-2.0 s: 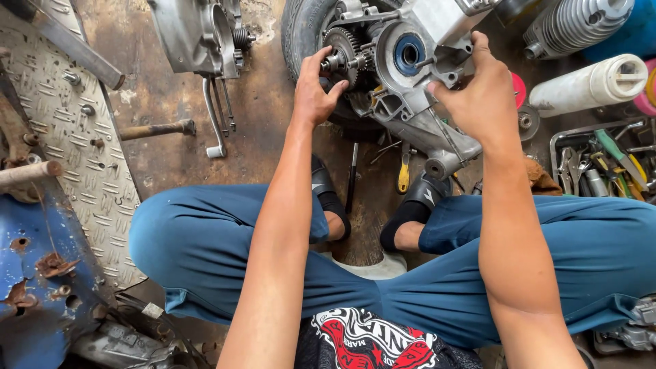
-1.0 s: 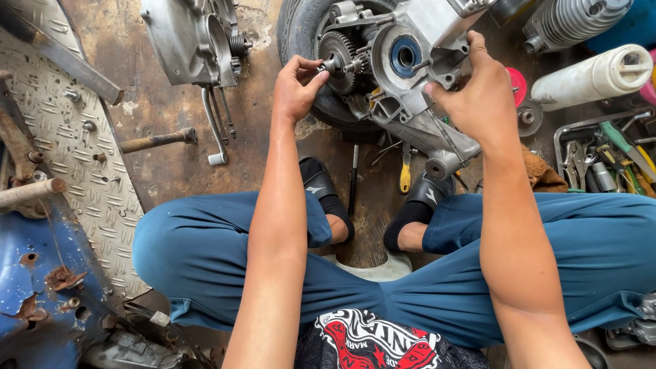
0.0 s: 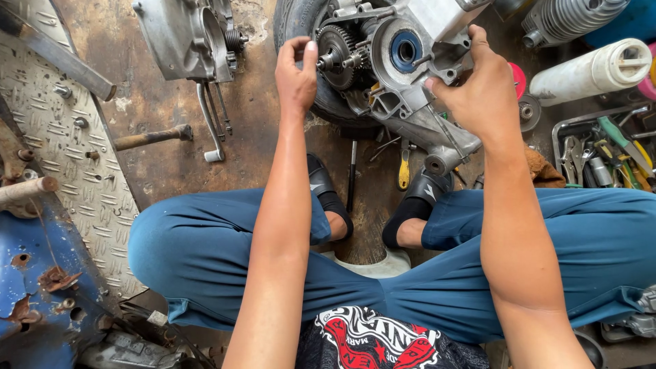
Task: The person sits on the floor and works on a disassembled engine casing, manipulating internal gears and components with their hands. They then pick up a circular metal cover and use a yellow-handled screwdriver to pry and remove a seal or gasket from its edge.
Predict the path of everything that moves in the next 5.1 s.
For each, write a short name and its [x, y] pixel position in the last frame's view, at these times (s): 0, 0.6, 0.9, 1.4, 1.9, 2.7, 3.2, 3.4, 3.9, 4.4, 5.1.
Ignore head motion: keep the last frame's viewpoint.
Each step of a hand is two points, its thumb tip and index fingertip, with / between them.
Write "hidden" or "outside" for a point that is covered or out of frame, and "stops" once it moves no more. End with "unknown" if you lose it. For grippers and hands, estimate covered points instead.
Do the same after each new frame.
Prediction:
aluminium engine casing with gears and swingarm: [418, 64] [421, 64] [432, 55] [422, 62] [419, 65] stops
left hand: [312, 46]/[313, 43] [382, 62]/[386, 55] [398, 88]/[407, 50] [380, 78]/[395, 58] [379, 80]/[398, 56] [318, 41]/[300, 61] [335, 54]/[329, 79] [333, 57]/[321, 71] [331, 73]/[320, 55] [321, 45]/[332, 83] [340, 76]/[325, 56]
right hand: [433, 85]/[474, 30] [439, 86]/[466, 29] [441, 84]/[472, 29] [433, 89]/[472, 36] [433, 90]/[472, 37] [432, 88]/[469, 39] stops

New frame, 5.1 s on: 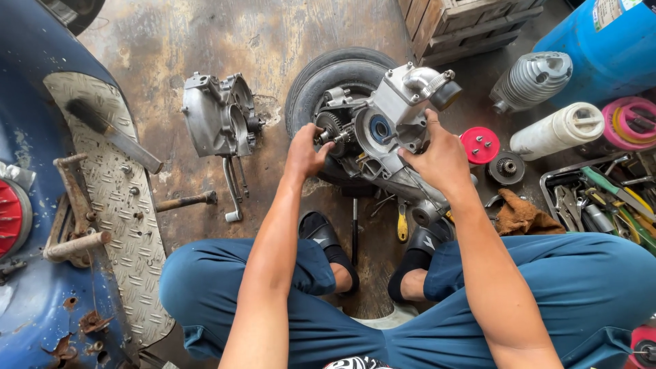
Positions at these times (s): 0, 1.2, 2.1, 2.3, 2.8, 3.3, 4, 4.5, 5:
left hand: [334, 146]/[321, 132] [327, 124]/[322, 143] [325, 138]/[315, 126] [347, 135]/[345, 127] [364, 151]/[376, 131] [364, 150]/[375, 132] [372, 151]/[377, 137] [378, 148]/[388, 136] [378, 148]/[383, 141]

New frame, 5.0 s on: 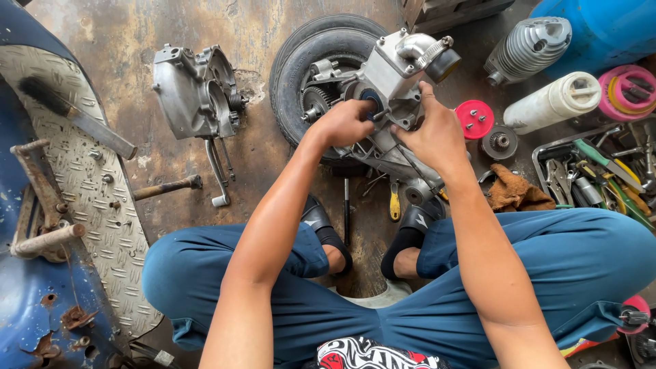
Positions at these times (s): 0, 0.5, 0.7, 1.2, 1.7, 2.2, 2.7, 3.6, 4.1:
left hand: [370, 127]/[375, 118] [369, 124]/[378, 110] [359, 126]/[369, 113] [383, 122]/[379, 107] [363, 130]/[372, 112] [352, 117]/[364, 108] [364, 111]/[357, 114] [350, 109]/[340, 112] [362, 108]/[356, 112]

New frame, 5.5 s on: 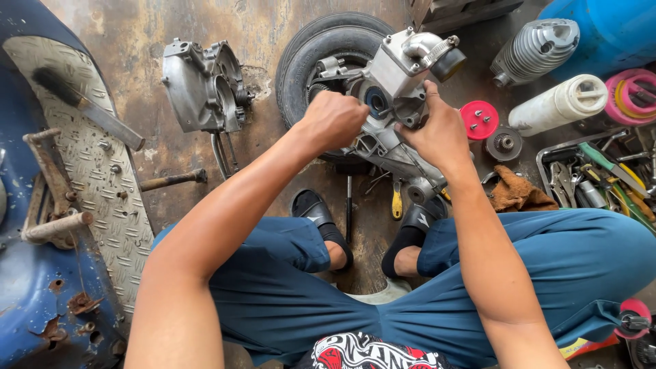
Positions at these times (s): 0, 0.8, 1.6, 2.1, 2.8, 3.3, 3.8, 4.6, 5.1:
aluminium engine casing with gears and swingarm: [390, 109] [381, 118] [382, 118] [384, 124] [366, 106] [370, 98] [366, 104] [374, 125] [352, 127]
round metal clutch cover with lever: hidden hidden hidden hidden hidden hidden hidden [391, 115] [368, 107]
left hand: [353, 115]/[357, 112] [299, 109]/[303, 125] [318, 140]/[335, 154] [325, 132]/[343, 139] [339, 125]/[354, 131] [298, 118]/[309, 134] [359, 75]/[325, 43] [402, 64]/[381, 65] [339, 87]/[332, 89]
right hand: [399, 128]/[426, 86] [392, 144]/[420, 93] [394, 141]/[415, 94] [395, 141]/[415, 98] [365, 145]/[402, 104] [361, 147]/[398, 102] [357, 146]/[391, 102] [400, 140]/[393, 115] [393, 136]/[390, 122]

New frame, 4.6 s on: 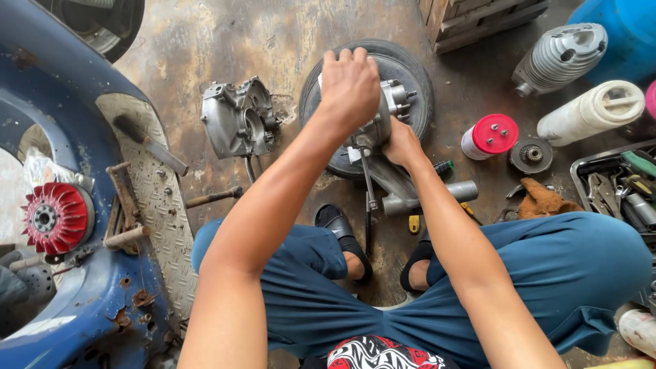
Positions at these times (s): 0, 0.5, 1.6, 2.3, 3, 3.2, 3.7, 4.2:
aluminium engine casing with gears and swingarm: [364, 131] [345, 134] [344, 135] [356, 123] [367, 128] [358, 107] stops
round metal clutch cover with lever: [379, 121] [357, 115] [359, 117] [403, 93] [489, 77] [498, 77] [488, 60] [451, 98]
left hand: [370, 74]/[355, 76] [319, 99]/[315, 102] [336, 82]/[326, 92] [341, 61]/[340, 71] [402, 51]/[386, 56] [377, 78]/[365, 50] [286, 76]/[297, 58] [332, 122]/[345, 96]
right hand: [389, 143]/[381, 121] [383, 140]/[379, 127] [383, 141]/[382, 131] [412, 133]/[412, 122] [476, 136]/[472, 121] [473, 133]/[470, 120] [465, 129]/[454, 118] [419, 159]/[413, 168]

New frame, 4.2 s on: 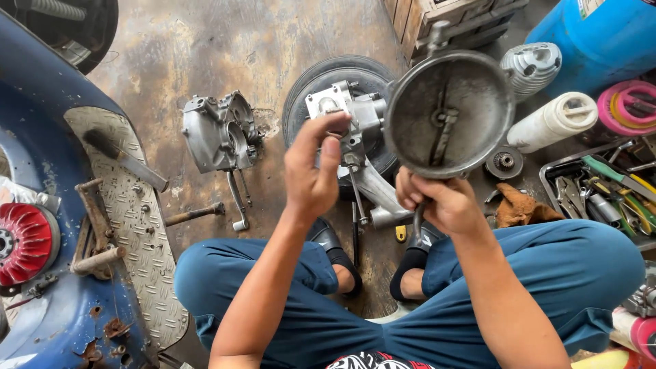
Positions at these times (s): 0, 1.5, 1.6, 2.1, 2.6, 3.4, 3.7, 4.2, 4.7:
round metal clutch cover with lever: [449, 115] [370, 174] [368, 176] [372, 180] [373, 180] [376, 184] stops
left hand: [334, 139]/[346, 113] [288, 166]/[347, 137] [287, 168]/[346, 141] [289, 171]/[351, 148] [292, 167]/[350, 147] [297, 168]/[351, 151] [297, 168]/[352, 151] [297, 170]/[353, 153] [292, 176]/[354, 154]
right hand: [419, 174]/[413, 182] [363, 228]/[383, 250] [365, 229]/[382, 253] [364, 228]/[384, 252] [365, 229]/[383, 253] stops

